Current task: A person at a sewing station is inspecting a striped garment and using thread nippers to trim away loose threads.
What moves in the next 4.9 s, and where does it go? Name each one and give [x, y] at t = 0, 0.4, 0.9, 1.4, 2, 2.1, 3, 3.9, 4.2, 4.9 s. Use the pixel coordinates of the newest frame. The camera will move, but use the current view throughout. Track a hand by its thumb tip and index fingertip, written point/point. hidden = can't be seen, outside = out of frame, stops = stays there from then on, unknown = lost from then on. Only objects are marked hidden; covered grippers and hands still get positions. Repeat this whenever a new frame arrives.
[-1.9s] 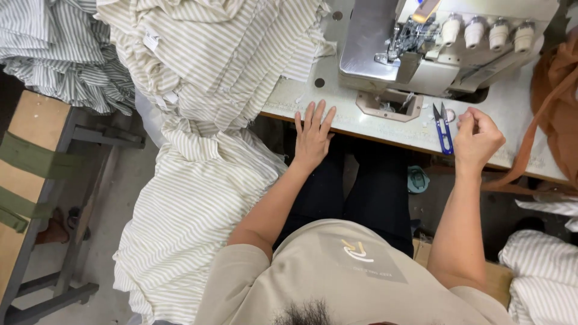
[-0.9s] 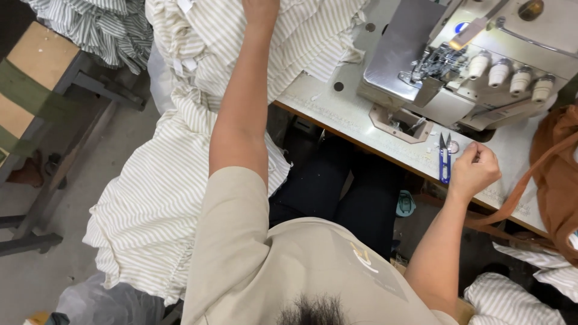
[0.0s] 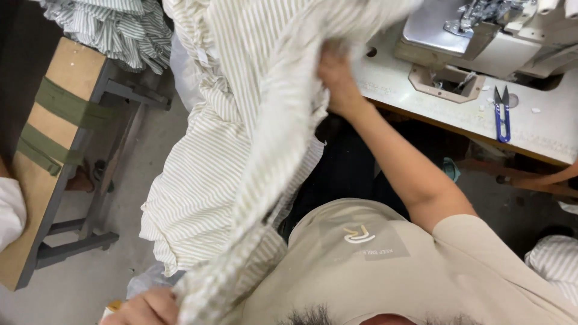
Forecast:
beige and white striped garment: [284, 113] [372, 186] [397, 167] [422, 150] [379, 175] [378, 174] [371, 182] [368, 180] [372, 175] [372, 180]
left hand: [175, 144]/[181, 131] [193, 87]/[195, 76] [403, 143]/[421, 134] unknown
right hand: [303, 75]/[296, 62] [408, 161]/[405, 159] [452, 183]/[435, 135] [552, 188]/[553, 192] [428, 240]/[416, 208] [423, 216]/[409, 186] [431, 237]/[426, 223] [388, 184]/[390, 170] [353, 147]/[359, 135] [366, 140]/[368, 142]

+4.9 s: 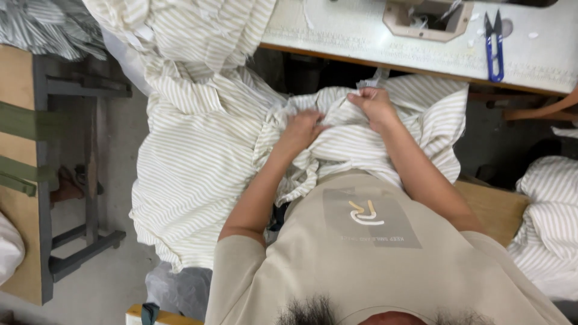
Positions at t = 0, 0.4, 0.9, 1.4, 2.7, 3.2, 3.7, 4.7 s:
beige and white striped garment: [361, 140] [364, 145] [376, 153] [385, 152] [330, 140] [344, 80] [347, 77] [353, 85]
left hand: [326, 126]/[323, 119] [321, 136]/[324, 134] [333, 94]/[334, 102] [340, 124]/[333, 104] [80, 72]/[90, 87] unknown
right hand: [348, 98]/[351, 99] [336, 99]/[336, 101] [362, 72]/[355, 74] [368, 93]/[357, 87] [404, 140]/[414, 140] [458, 115]/[474, 95] [385, 64]/[388, 59] [455, 64]/[463, 79]

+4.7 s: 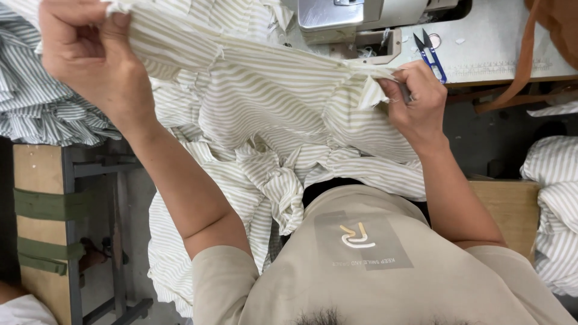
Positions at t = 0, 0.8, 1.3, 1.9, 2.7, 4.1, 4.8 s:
beige and white striped garment: [294, 113] [330, 123] [330, 123] [330, 127] [362, 137] [360, 137] [356, 136]
left hand: outside/[108, 22] [222, 66]/[206, 62] [216, 63]/[198, 66] [207, 65]/[188, 63] [298, 74]/[293, 74] [344, 104]/[344, 107] [316, 127]/[319, 124]
right hand: [381, 79]/[395, 88] [451, 66]/[455, 80] [452, 75]/[455, 86] [444, 80]/[449, 91] [444, 130]/[455, 144] [348, 104]/[354, 98] [377, 89]/[380, 93]

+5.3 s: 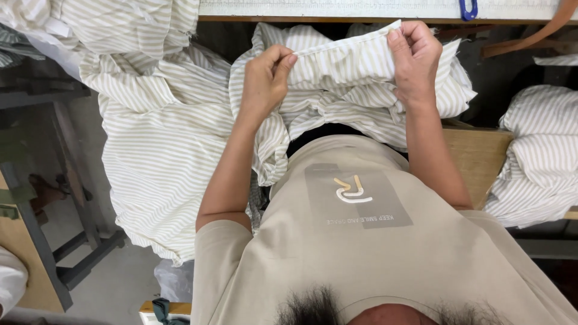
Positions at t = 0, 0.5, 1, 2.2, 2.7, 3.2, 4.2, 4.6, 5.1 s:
beige and white striped garment: [348, 86] [350, 75] [355, 71] [360, 91] [360, 92] [357, 90] [349, 96] stops
blue thread nippers: [468, 9] [468, 9] [468, 9] [468, 9] [448, 32] [432, 51] [386, 61] [424, 55] [403, 53]
left hand: [294, 56]/[294, 69] [313, 13]/[312, 8] [319, 8]/[316, 8] [401, 29]/[398, 27] [378, 30]/[380, 23] [379, 35]/[382, 35] [378, 55]/[375, 61] [353, 41]/[352, 46] [360, 53]/[357, 52]
right hand: [392, 30]/[394, 37] [422, 13]/[422, 22] [422, 17]/[419, 26] [404, 28]/[406, 31] outside [421, 58]/[419, 51] [389, 65]/[389, 82] [430, 64]/[420, 84] [410, 60]/[398, 73]

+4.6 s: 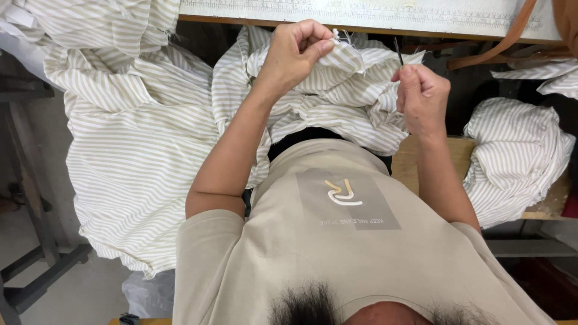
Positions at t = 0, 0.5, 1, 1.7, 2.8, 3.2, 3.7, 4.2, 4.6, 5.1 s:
beige and white striped garment: [330, 90] [329, 92] [332, 94] [330, 94] [330, 95] [336, 93] [335, 99] [311, 94] [302, 94] [298, 95]
blue thread nippers: [400, 58] [381, 54] [361, 53] [349, 54] [353, 58] [462, 18] [458, 25] [458, 25] [458, 25] hidden
left hand: [334, 42]/[334, 47] [341, 54]/[338, 52] [337, 46]/[330, 47] [340, 57]/[335, 56] [339, 60]/[334, 57] [330, 47]/[322, 40] [349, 55]/[355, 52] unknown
right hand: [404, 67]/[396, 87] [387, 62]/[376, 74] [370, 63]/[360, 74] [356, 55]/[353, 79] [363, 67]/[362, 91] outside/[462, 6] [344, 66]/[347, 56] [367, 30]/[377, 53] [357, 21]/[374, 50] [334, 43]/[339, 55]

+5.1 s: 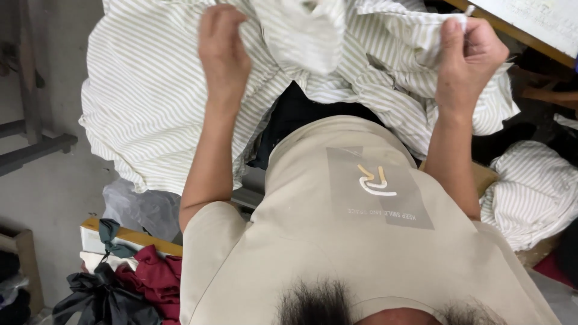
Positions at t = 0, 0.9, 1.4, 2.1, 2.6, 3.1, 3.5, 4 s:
beige and white striped garment: [379, 63] [356, 63] [352, 61] [355, 56] [364, 60] [397, 82] [385, 68] [392, 68]
left hand: [229, 33]/[246, 25] [173, 67]/[166, 61] [232, 52]/[248, 59] [227, 9]/[230, 25] [261, 79]/[253, 51] [277, 58]/[299, 51] [298, 109]/[290, 96] [256, 69]/[258, 71]
right hand: [449, 17]/[442, 35] [402, 45]/[407, 63] [379, 52]/[386, 72] [374, 52]/[381, 73] [390, 45]/[390, 62] [553, 113]/[537, 118] [448, 83]/[468, 77] [334, 15]/[334, 13]

